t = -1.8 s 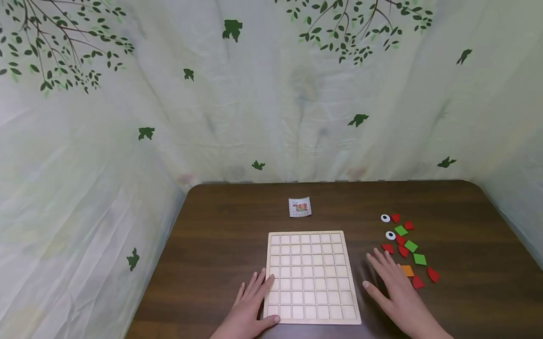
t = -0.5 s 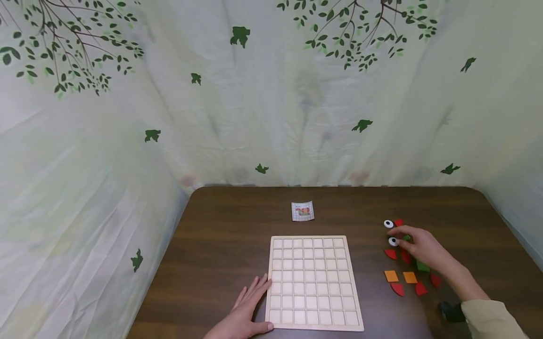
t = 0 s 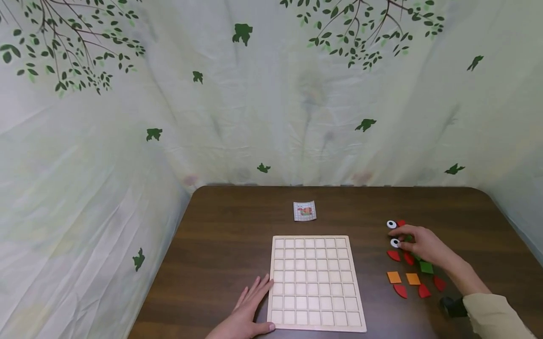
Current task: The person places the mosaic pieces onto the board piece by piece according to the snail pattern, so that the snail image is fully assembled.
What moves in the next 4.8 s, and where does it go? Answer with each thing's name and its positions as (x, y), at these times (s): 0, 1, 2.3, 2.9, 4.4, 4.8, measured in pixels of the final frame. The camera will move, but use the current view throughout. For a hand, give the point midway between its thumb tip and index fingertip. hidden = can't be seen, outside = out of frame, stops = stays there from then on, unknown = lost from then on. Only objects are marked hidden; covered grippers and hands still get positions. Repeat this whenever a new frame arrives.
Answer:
white round eye piece: (395, 243) (389, 242) (343, 243) (314, 247) (289, 252) (290, 253)
right hand: (385, 241) (381, 245) (336, 244) (307, 248) (282, 251) (292, 248)

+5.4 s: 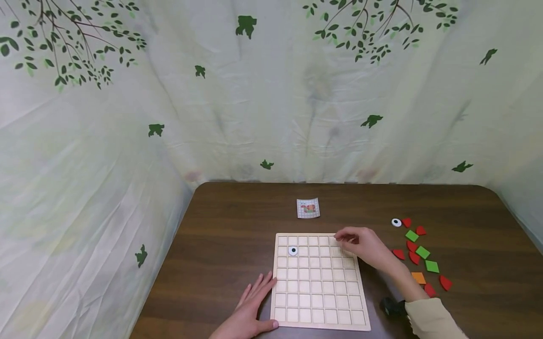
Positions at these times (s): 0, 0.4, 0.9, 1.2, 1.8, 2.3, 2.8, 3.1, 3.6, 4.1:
white round eye piece: (396, 222) (396, 222) (396, 222) (395, 222) (400, 226) (399, 225) (394, 228) (388, 229) (372, 232) (351, 233)
right hand: (328, 242) (355, 235) (381, 227) (385, 221) (388, 224) (388, 227) (383, 231) (376, 231) (362, 233) (340, 235)

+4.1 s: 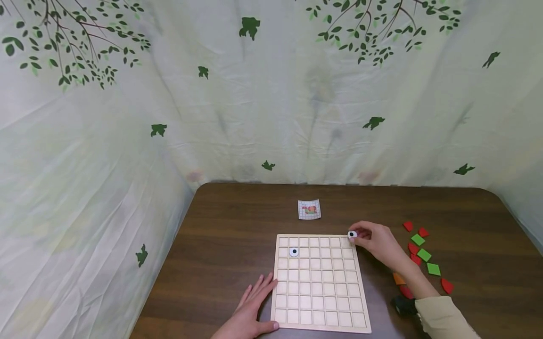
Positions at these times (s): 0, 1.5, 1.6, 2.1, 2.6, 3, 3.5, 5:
white round eye piece: (352, 234) (305, 245) (304, 246) (303, 251) stops
right hand: (341, 237) (298, 244) (297, 245) (294, 249) (296, 250) (301, 250) (323, 244) (398, 225)

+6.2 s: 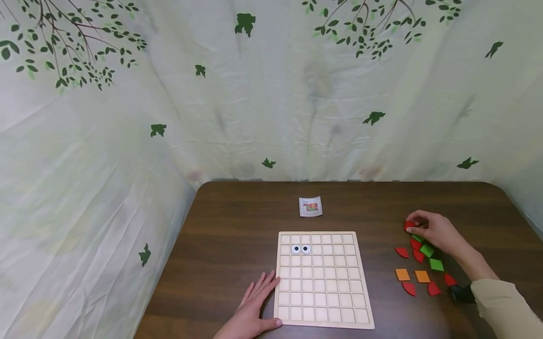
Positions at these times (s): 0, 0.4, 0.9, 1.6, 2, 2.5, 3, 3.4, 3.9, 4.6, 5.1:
red quarter-circle piece: (409, 225) (409, 226) (402, 228) (379, 233) (363, 234) (350, 232) (335, 235) (328, 236) (318, 243) (306, 256) (305, 259)
right hand: (398, 227) (400, 228) (395, 231) (369, 235) (352, 237) (338, 235) (326, 236) (322, 240) (311, 245) (299, 256) (297, 259)

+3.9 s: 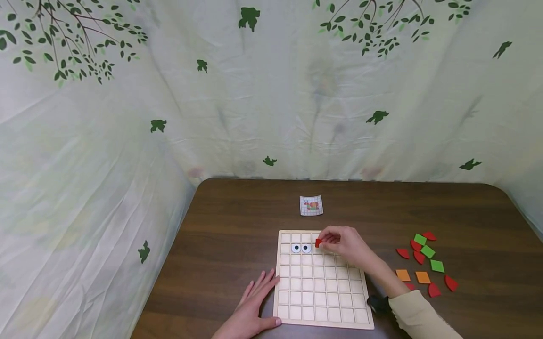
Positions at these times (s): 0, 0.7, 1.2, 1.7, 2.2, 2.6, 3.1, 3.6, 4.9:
red quarter-circle piece: (319, 242) (307, 255) (306, 258) stops
right hand: (311, 244) (299, 255) (298, 258) (299, 260) (306, 260) (321, 257) (348, 257) (380, 247) (407, 239)

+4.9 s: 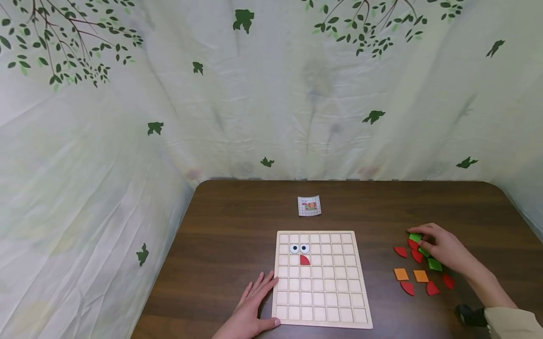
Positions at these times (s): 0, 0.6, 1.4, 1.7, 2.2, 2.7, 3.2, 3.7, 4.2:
green square piece: (415, 237) (417, 240) (413, 239) (400, 240) (375, 242) (349, 246) (324, 254) (306, 264) (304, 270)
right hand: (404, 238) (406, 242) (405, 240) (393, 240) (369, 243) (342, 246) (317, 255) (300, 263) (297, 267)

